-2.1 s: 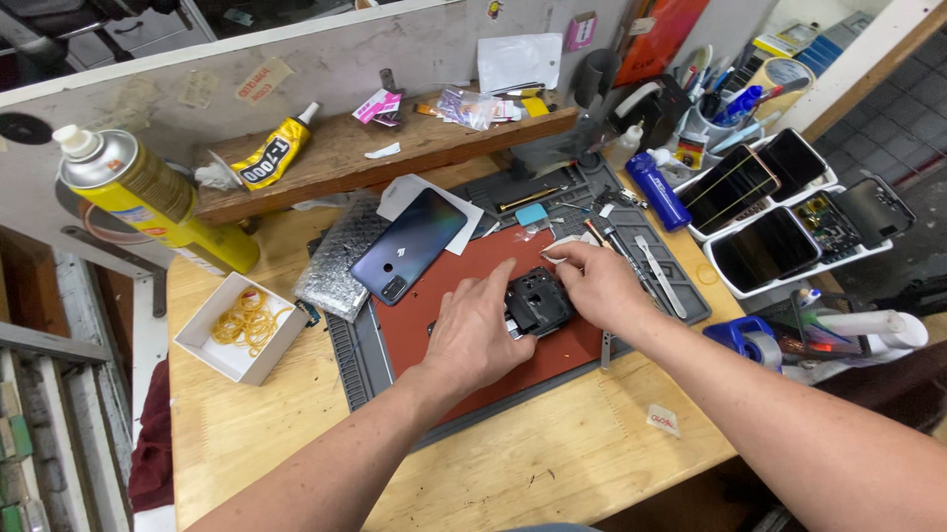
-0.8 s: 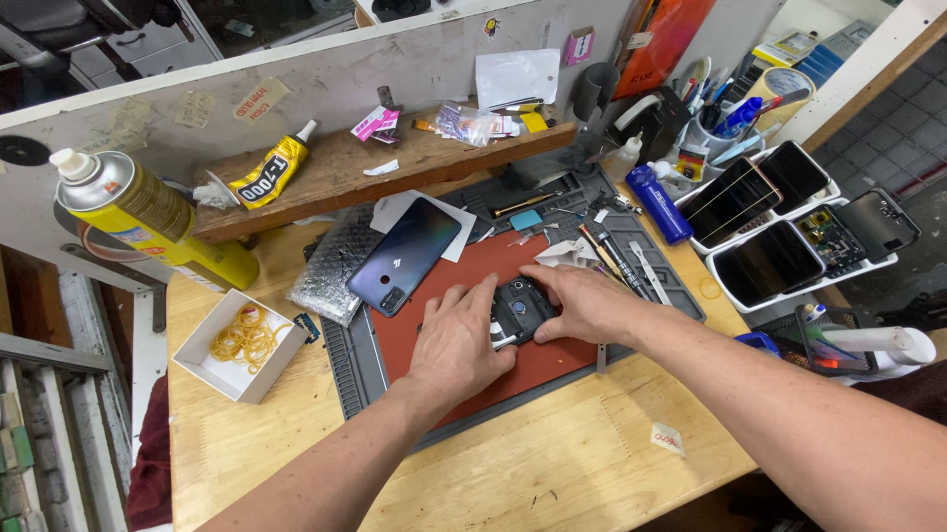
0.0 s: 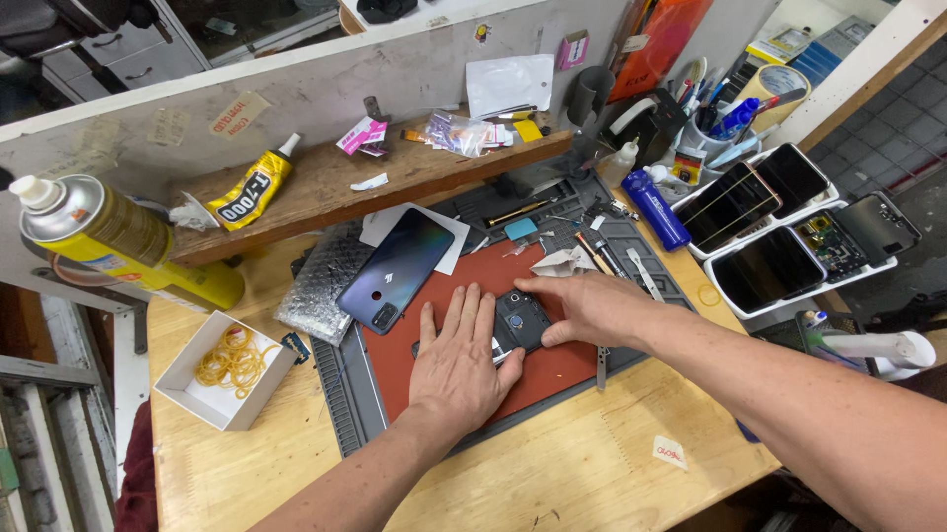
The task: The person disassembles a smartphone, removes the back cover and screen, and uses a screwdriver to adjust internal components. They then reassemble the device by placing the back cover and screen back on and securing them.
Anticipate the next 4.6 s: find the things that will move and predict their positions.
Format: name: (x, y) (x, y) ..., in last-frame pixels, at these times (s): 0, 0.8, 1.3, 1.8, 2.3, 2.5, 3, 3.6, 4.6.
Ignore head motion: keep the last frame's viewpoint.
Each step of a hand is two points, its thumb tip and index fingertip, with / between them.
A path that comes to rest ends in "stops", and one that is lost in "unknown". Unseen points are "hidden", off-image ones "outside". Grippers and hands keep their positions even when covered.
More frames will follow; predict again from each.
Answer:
black smartphone body: (497, 335) (498, 331) (497, 326) (500, 327) (473, 338) (474, 341) (469, 347) (474, 321) (518, 311)
left hand: (523, 355)/(488, 292) (525, 358)/(494, 294) (524, 357)/(492, 281) (528, 352)/(503, 282) (481, 383)/(450, 317) (479, 383)/(451, 325) (461, 403)/(438, 315) (442, 324)/(442, 297) (507, 262)/(507, 248)
right hand: (546, 346)/(516, 279) (541, 348)/(509, 285) (551, 336)/(522, 271) (551, 332)/(527, 274) (505, 361)/(477, 290) (504, 369)/(479, 305) (499, 388)/(454, 309) (480, 340)/(450, 275) (531, 263)/(522, 251)

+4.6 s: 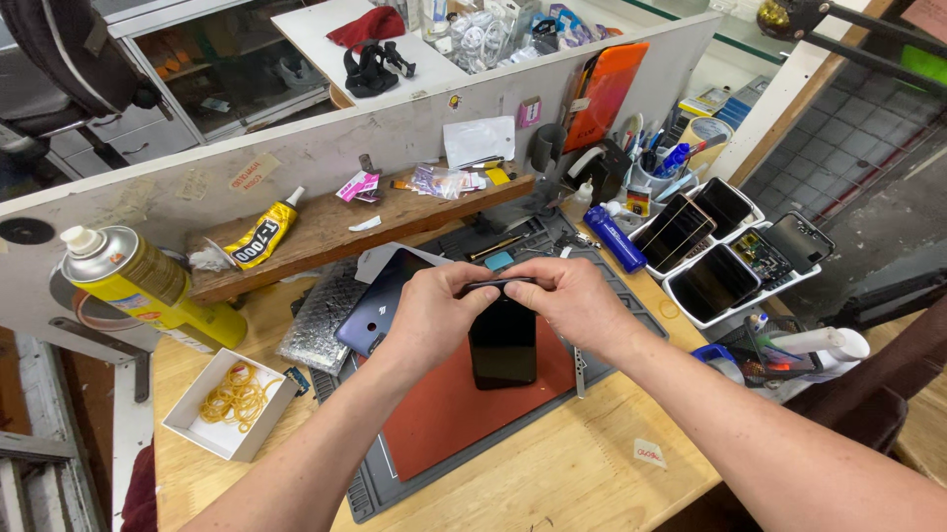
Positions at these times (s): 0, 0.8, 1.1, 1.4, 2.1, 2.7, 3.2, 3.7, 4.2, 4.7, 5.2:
black smartphone body: (502, 337) (504, 320) (471, 329) (477, 344) (501, 342) (515, 335) (496, 306) (496, 320) (497, 329) (499, 329) (501, 312)
left hand: (488, 292)/(488, 280) (471, 289)/(471, 282) (432, 313)/(439, 304) (455, 338)/(449, 311) (470, 334)/(467, 328) (493, 333)/(499, 322) (471, 277)/(472, 261) (465, 284)/(475, 281) (475, 283)/(475, 280) (476, 283)/(470, 280) (461, 282)/(452, 247)
right hand: (510, 291)/(502, 282) (508, 281)/(500, 273) (483, 330)/(475, 304) (498, 343)/(486, 323) (525, 337)/(522, 302) (536, 319)/(538, 281) (519, 285)/(504, 267) (505, 276)/(497, 261) (492, 284)/(487, 263) (490, 282)/(486, 272) (505, 309)/(500, 292)

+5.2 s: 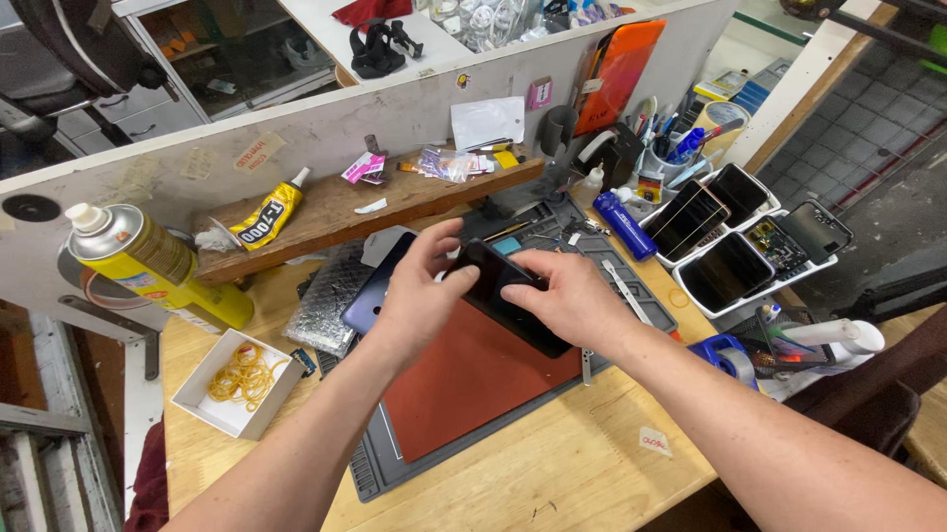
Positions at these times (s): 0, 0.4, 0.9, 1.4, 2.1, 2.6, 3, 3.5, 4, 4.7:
black smartphone body: (507, 299) (497, 332) (485, 330) (496, 336) (498, 337) (500, 335) (514, 338) stops
left hand: (467, 267)/(459, 232) (478, 315)/(478, 305) (473, 318)/(471, 298) (473, 319)/(470, 304) (476, 324)/(470, 308) (476, 322)/(471, 305) stops
right hand: (511, 295)/(507, 278) (512, 333)/(513, 307) (493, 326)/(491, 305) (484, 310)/(485, 307) (481, 309)/(484, 313) (485, 306)/(487, 312) (501, 286)/(502, 291) (517, 297)/(514, 293) (511, 314)/(505, 315) (504, 317)/(508, 318)

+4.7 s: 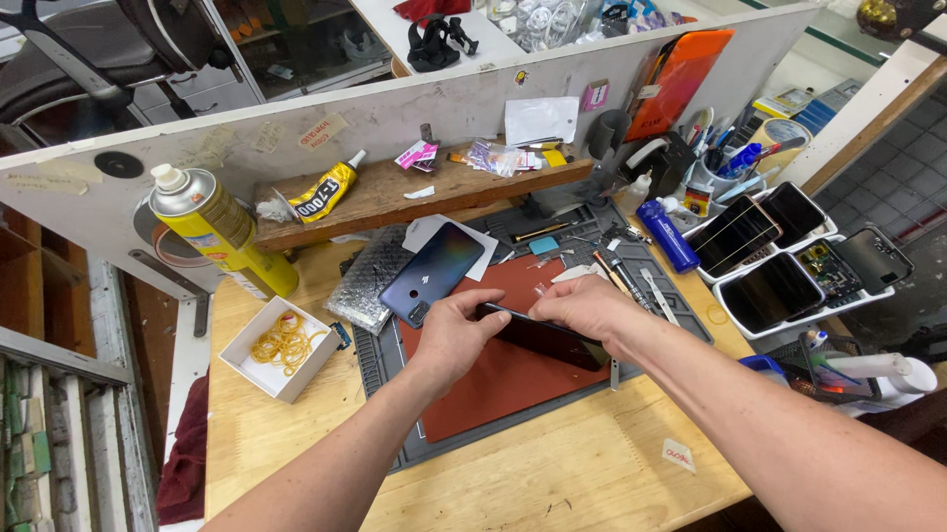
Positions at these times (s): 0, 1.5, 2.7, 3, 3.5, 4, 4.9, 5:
black smartphone body: (547, 337) (548, 335) (549, 337) (549, 338) (548, 338) (535, 334) (518, 294) (518, 293)
left hand: (506, 317)/(502, 296) (511, 312)/(505, 291) (511, 317)/(507, 297) (510, 316)/(508, 294) (508, 317)/(504, 297) (505, 318)/(497, 295) (496, 289)/(516, 282) (493, 285)/(515, 280)
right hand: (534, 316)/(537, 318) (540, 318)/(540, 315) (525, 290)/(529, 293) (580, 290)/(560, 267) (590, 294)/(580, 275) (566, 336)/(561, 323) (586, 272)/(584, 269) (583, 282)/(579, 264)

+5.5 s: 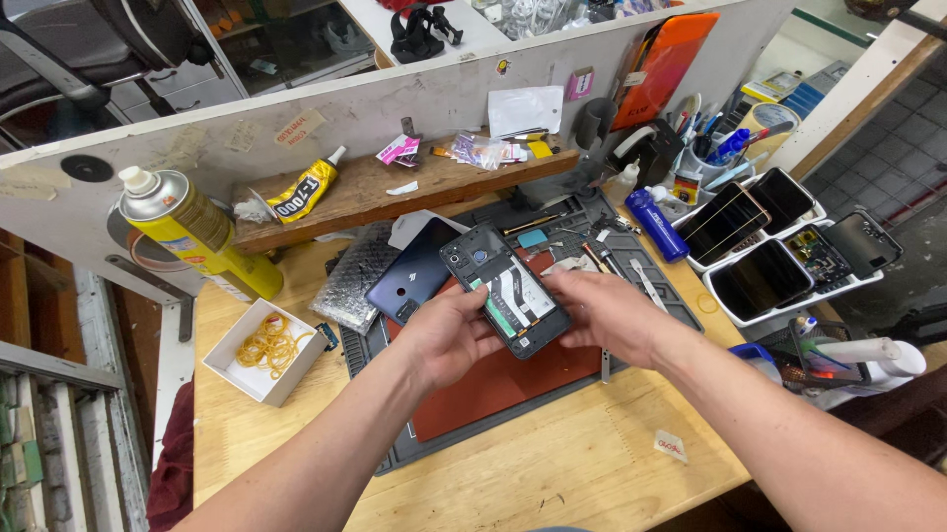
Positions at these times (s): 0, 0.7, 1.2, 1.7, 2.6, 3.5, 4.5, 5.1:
black smartphone body: (506, 291) (487, 355) (494, 356) (494, 357) (495, 360) (482, 364) stops
blue phone back cover: (413, 272) (413, 272) (413, 272) (413, 272) (413, 272) (413, 272) (430, 259) (412, 247)
gold precision screwdriver: (600, 269) (600, 269) (603, 266) (593, 259) (572, 299) (560, 296) (561, 299) (568, 302)
left hand: (484, 284)/(497, 273) (513, 362)/(483, 302) (516, 379)/(484, 316) (584, 273)/(583, 258) (477, 353)/(456, 329) (416, 318)/(422, 313) (411, 306)/(390, 260) (371, 240)/(354, 228)
right hand: (556, 288)/(545, 292) (644, 261)/(647, 273) (612, 299)/(617, 294) (583, 276)/(579, 274) (577, 293)/(591, 276) (564, 295)/(572, 276) stops

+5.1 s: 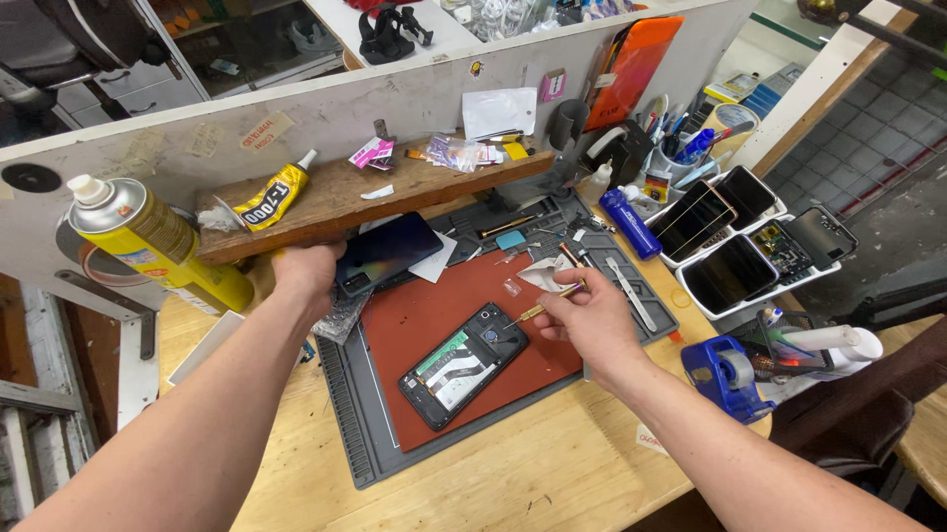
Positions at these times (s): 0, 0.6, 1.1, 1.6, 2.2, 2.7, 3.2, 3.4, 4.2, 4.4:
blue phone back cover: (388, 251) (408, 246) (445, 266) (469, 264) (467, 269) (471, 249) (479, 257) stops
gold precision screwdriver: (547, 303) (525, 289) (507, 334) (514, 330) (515, 335) (509, 256) (562, 291) (562, 291) (520, 286) (532, 324)
left hand: (345, 245)/(327, 233) (374, 256)/(379, 252) (414, 271)/(417, 275) (432, 274)/(451, 289) (404, 248)/(455, 284) (441, 262)/(455, 278) (400, 276)/(409, 291) (364, 291)/(369, 289) (415, 299)/(406, 296) (399, 305)/(400, 324)
right hand: (544, 298)/(553, 280) (527, 277)/(534, 252) (474, 258)/(473, 266) (488, 256)/(483, 260) (479, 268)/(477, 273) (482, 254)/(481, 259) (543, 299)/(541, 299) (545, 306)/(547, 301) (516, 279)/(523, 264) (530, 285)/(525, 281)

